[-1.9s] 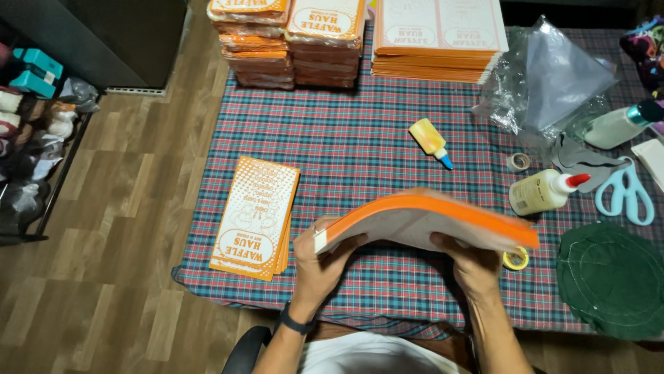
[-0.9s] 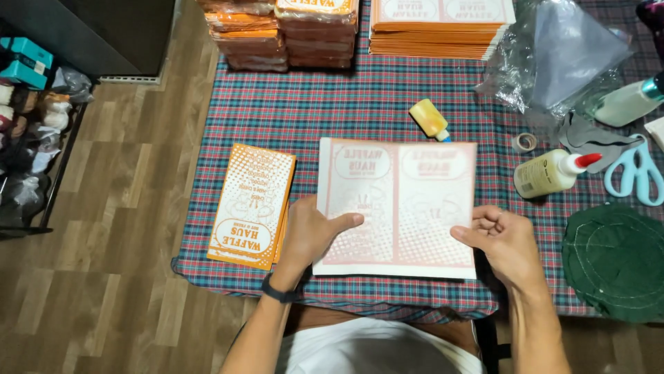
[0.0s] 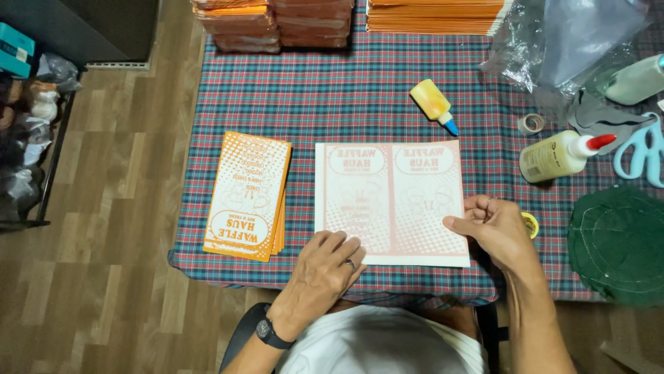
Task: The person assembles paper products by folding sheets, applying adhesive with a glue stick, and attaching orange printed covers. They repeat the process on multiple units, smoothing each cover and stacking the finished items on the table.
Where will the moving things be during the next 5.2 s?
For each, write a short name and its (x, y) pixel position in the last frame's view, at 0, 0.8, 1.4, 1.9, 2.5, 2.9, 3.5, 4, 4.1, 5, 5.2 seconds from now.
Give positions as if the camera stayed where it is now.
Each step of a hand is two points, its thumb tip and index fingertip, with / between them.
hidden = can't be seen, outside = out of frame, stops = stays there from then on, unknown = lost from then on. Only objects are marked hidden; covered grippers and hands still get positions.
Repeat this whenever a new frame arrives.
left hand: (367, 258)/(361, 253) (372, 259)/(363, 254) (372, 263)/(365, 254) (371, 261)/(364, 256) (372, 262)/(366, 252) (347, 249)/(362, 253) (344, 265)/(337, 256) (329, 254)/(327, 257) (330, 251)/(326, 255) (333, 248)/(322, 253) (327, 249)/(325, 246)
right hand: (445, 223)/(452, 213) (412, 268)/(413, 255) (415, 266)/(414, 255) (410, 265)/(414, 255) (410, 260)/(412, 254) (397, 267)/(402, 255) (396, 263)/(390, 260) (394, 255)/(392, 257) (393, 253)/(395, 256) (394, 249)/(401, 250) (393, 249)/(400, 250)

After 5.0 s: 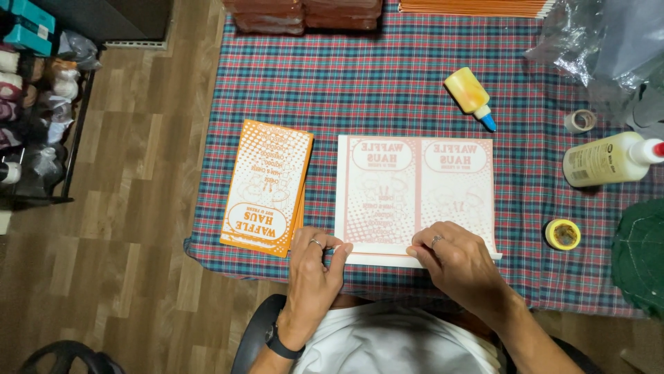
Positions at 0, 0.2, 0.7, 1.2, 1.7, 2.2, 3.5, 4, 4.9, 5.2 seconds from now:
small yellow tape roll: (562, 234) (562, 234) (562, 234) (562, 234) (562, 234) (562, 234) (432, 248) (445, 253) (373, 249) (373, 256)
left hand: (347, 243)/(336, 248) (341, 244)/(339, 241) (357, 277)/(371, 247) (402, 287)/(403, 246) (404, 304)/(420, 240) (402, 300)/(421, 239) (400, 293)/(414, 237) (400, 295)/(413, 239) (403, 295)/(374, 242) (397, 288)/(380, 248)
right hand: (411, 247)/(418, 249) (410, 248)/(417, 249) (427, 254)/(438, 252) (433, 244)/(440, 248) (455, 250)/(457, 246) (455, 243)/(467, 239) (428, 259)/(432, 238) (437, 262)/(437, 242) (365, 259)/(374, 230) (390, 274)/(396, 268)

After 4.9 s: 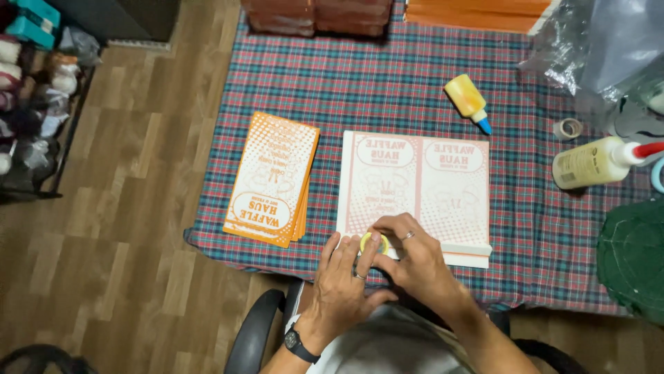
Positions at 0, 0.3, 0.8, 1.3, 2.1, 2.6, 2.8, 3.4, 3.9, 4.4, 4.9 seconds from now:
single printed Waffle Haus sheet: (414, 193) (417, 198) (415, 203) (417, 208) (414, 214) (424, 218) (407, 219) (401, 211) (401, 209) (403, 207) (400, 202)
small yellow tape roll: (375, 244) (376, 250) (328, 243) (339, 245) (318, 241) stops
left hand: (401, 292)/(375, 239) (396, 283)/(382, 243) (337, 253)/(333, 238) (343, 251)/(338, 237) (349, 258)/(343, 268) (361, 255)/(376, 243) (369, 267)/(381, 257) (396, 264)/(399, 258) (431, 280)/(427, 278) (420, 276)/(431, 277) (443, 267)/(424, 269)
right hand: (366, 255)/(375, 228) (390, 269)/(396, 263) (414, 268)/(412, 259) (414, 270)/(411, 262) (402, 271)/(407, 261) (443, 267)/(422, 260) (446, 269)/(439, 255) (457, 287)/(454, 277) (450, 282)/(454, 280) (457, 287)/(459, 278) (461, 277)/(459, 271)

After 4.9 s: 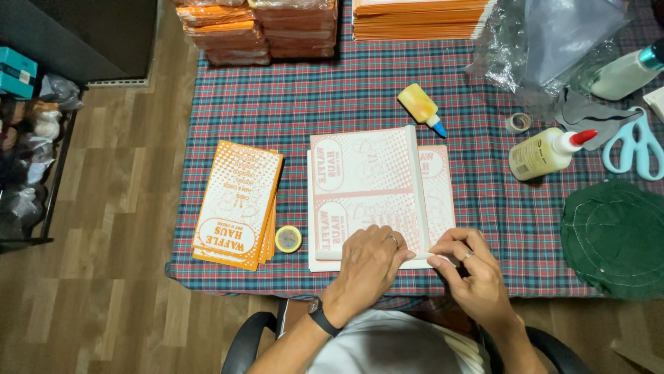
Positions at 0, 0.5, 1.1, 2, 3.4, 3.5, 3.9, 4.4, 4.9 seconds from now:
small pile of orange Waffle Haus paper bags: (238, 205) (238, 205) (238, 205) (238, 205) (247, 197) (246, 197) (244, 195) (230, 199) (247, 128)
left hand: (414, 250)/(398, 255) (412, 247)/(396, 254) (412, 248)/(398, 247) (341, 253)/(333, 258) (285, 244)/(212, 199) (287, 242)/(213, 198) (267, 244)/(215, 190) (248, 231)/(227, 194) (259, 161)/(242, 125)
right hand: (431, 258)/(430, 252) (431, 250)/(436, 257) (428, 249)/(439, 252) (417, 279)/(407, 260) (409, 269)/(402, 255) stops

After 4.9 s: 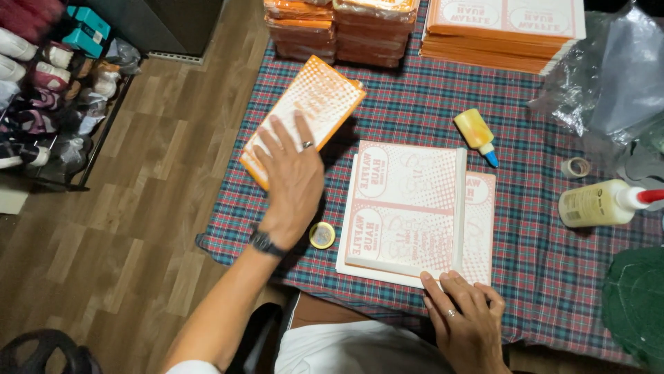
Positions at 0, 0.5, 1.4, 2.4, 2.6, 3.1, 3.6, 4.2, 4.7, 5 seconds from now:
small yellow tape roll: (322, 235) (322, 235) (322, 235) (391, 267) (381, 266) (400, 267) (397, 261) (351, 259) (360, 250) (352, 254)
left hand: (304, 156)/(296, 119) (377, 268)/(365, 255) (344, 254)/(347, 254) (406, 286)/(410, 265) (374, 280)/(393, 264) (401, 283)/(407, 265) (403, 286)/(409, 262) (365, 261)/(366, 245) (380, 269)/(383, 248) (357, 260)/(358, 241)
right hand: (429, 297)/(425, 276) (430, 299)/(425, 278) (437, 298)/(415, 278) (431, 297)/(415, 279) (428, 298)/(416, 278) (429, 296)/(426, 273) (431, 295)/(445, 268) (431, 290)/(444, 267) (429, 293)/(443, 266) (422, 296)/(435, 268)

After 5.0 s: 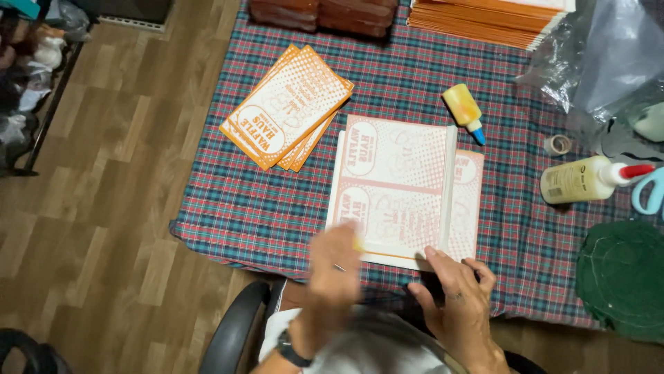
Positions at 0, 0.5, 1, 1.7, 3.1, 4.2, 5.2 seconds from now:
single printed Waffle Haus sheet: (394, 188) (396, 190) (396, 188) (393, 204) (402, 282) (415, 284) (440, 287)
small yellow tape roll: (351, 245) (419, 266) (468, 263) (447, 242) (558, 215) stops
left hand: (351, 249)/(352, 229) (408, 284)/(403, 261) (420, 288)/(405, 259) (418, 292)/(425, 286) (465, 289)/(479, 275) (439, 243)/(432, 240) (464, 272)/(466, 257)
right hand: (414, 282)/(429, 253) (398, 277)/(411, 261) (449, 269)/(462, 263) (423, 240)/(438, 228) (458, 276)/(454, 263) (479, 307)/(477, 298) (492, 298)/(507, 282)

